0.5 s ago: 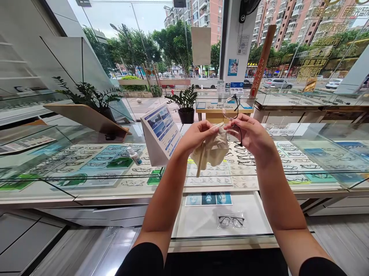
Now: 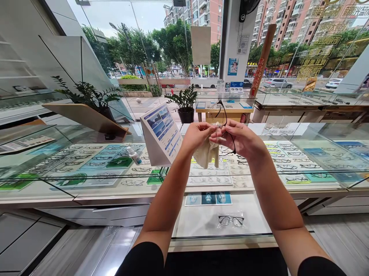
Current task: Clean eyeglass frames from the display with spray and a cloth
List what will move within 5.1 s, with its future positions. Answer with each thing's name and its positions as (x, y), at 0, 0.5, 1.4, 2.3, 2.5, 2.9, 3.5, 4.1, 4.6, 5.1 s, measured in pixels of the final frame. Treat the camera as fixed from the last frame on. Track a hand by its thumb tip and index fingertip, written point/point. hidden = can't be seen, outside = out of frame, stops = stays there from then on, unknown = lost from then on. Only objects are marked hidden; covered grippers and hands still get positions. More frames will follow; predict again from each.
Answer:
black half-rim eyeglasses: (224, 126) (226, 122) (227, 121) (231, 117) (231, 115) (231, 116) (234, 111) (232, 111) (231, 114) (229, 115)
beige cleaning cloth: (206, 150) (206, 147) (209, 135) (223, 154) (220, 149) (221, 152) (226, 150) (224, 149) (220, 144) (218, 150)
left hand: (221, 127)/(214, 133) (209, 122)/(205, 128) (209, 110)/(204, 123) (232, 128)/(219, 126) (231, 128)/(218, 124) (234, 131)/(231, 133) (238, 130)/(237, 122) (230, 117)/(232, 122) (230, 127)/(229, 120) (228, 131)/(232, 126)
right hand: (225, 127)/(226, 131) (227, 121)/(231, 125) (223, 123)/(225, 127) (227, 113)/(228, 119) (228, 110)/(229, 116) (229, 114)/(230, 120) (233, 112)/(231, 118) (230, 116)/(231, 119) stops

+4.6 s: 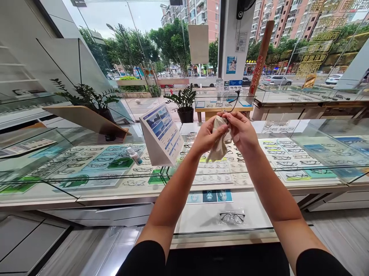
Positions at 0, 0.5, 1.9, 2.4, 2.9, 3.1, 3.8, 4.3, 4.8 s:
black half-rim eyeglasses: (229, 112) (227, 113) (226, 118) (218, 127) (218, 126) (218, 126) (216, 131) stops
beige cleaning cloth: (219, 142) (216, 148) (209, 134) (207, 140) stops
left hand: (228, 125)/(227, 118) (227, 129)/(230, 124) (205, 111)/(212, 123) (211, 119)/(213, 122) (216, 124)/(213, 115) (216, 125)/(214, 117) (210, 113)/(208, 126) (216, 129)/(212, 123) (200, 111)/(205, 119)
right hand: (226, 114)/(228, 117) (228, 114)/(229, 117) (225, 119)/(226, 122) (217, 131)/(218, 132) (217, 129)/(218, 132) (217, 129)/(218, 131) (212, 137)/(210, 135) (216, 134)/(212, 132) (215, 131)/(215, 129)

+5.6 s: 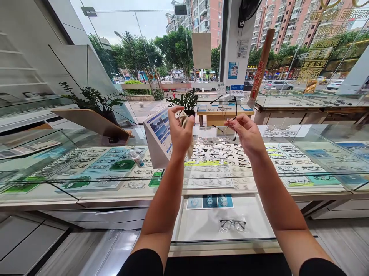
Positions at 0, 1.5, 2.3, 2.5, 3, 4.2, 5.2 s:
black half-rim eyeglasses: (229, 117) (220, 110) stops
beige cleaning cloth: (184, 126) (186, 122) (188, 122) (188, 123) (188, 123) (192, 124) (193, 124)
left hand: (196, 115)/(186, 112) (212, 122)/(193, 105) (209, 120)/(197, 108) (210, 120)/(198, 108) (210, 120)/(197, 106) (213, 118)/(197, 106) (212, 119)/(195, 104)
right hand: (232, 120)/(233, 124) (232, 124)/(243, 101) (235, 121)/(242, 103) (234, 122)/(242, 103) (234, 123)/(242, 104) (232, 121)/(243, 105) (229, 124)/(242, 101)

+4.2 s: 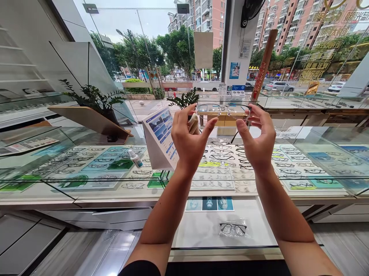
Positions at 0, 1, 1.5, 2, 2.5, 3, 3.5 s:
black half-rim eyeglasses: (224, 111) (223, 110) (222, 110) (221, 115) (224, 117) (223, 120) (229, 129)
beige cleaning cloth: (194, 124) (195, 124) (194, 126) (193, 128) (197, 127) (202, 126) (204, 129)
left hand: (216, 119)/(199, 106) (214, 119)/(198, 103) (214, 120)/(196, 103) (211, 123)/(194, 106) (216, 124)/(200, 107) (223, 130)/(210, 109) (227, 140)/(216, 112)
right hand: (236, 122)/(248, 105) (233, 125)/(247, 101) (233, 124)/(246, 102) (251, 118)/(247, 108) (255, 115)/(250, 110) (239, 121)/(237, 119) (233, 131)/(231, 134)

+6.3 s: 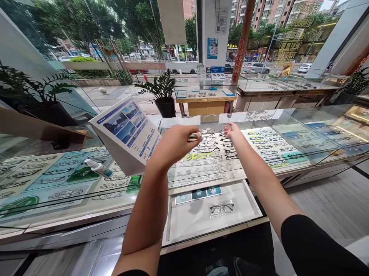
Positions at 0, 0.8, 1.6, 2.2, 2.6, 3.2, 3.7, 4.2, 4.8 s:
beige cleaning cloth: (194, 136) (208, 153) (192, 175) (193, 175) (191, 176) (193, 181) (196, 182) (195, 179) (195, 179)
left hand: (202, 138)/(198, 143) (205, 157)/(207, 156) (203, 154)/(201, 157) (207, 157)/(204, 159) (204, 153)/(203, 156) (208, 156)/(205, 160) (207, 156)/(205, 160) (201, 151)/(200, 155) (201, 152)/(201, 154)
right hand: (227, 119)/(226, 122) (235, 128)/(239, 136) (209, 158)/(208, 156) (206, 161)/(215, 165) (207, 157)/(221, 161) (217, 148)/(225, 138) (212, 154)/(222, 143) (218, 156)/(217, 148) (209, 160)/(208, 154)

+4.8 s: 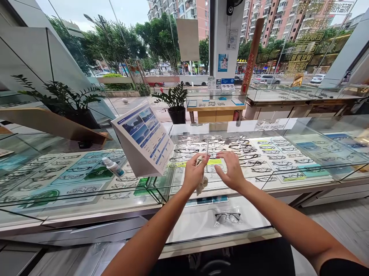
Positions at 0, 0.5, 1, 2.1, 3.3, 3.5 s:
beige cleaning cloth: (202, 183) (205, 184) hidden (183, 169) stops
thin metal-frame eyeglasses: (208, 156) (215, 157) (223, 153) (220, 152) stops
small white spray bottle: (114, 167) (114, 167) (114, 167) (114, 167) (163, 156) (198, 150)
right hand: (217, 166)/(216, 160) (212, 168)/(211, 162) (219, 161)/(216, 152) (217, 162)/(214, 154) (219, 159)/(215, 152) (219, 158)/(216, 151)

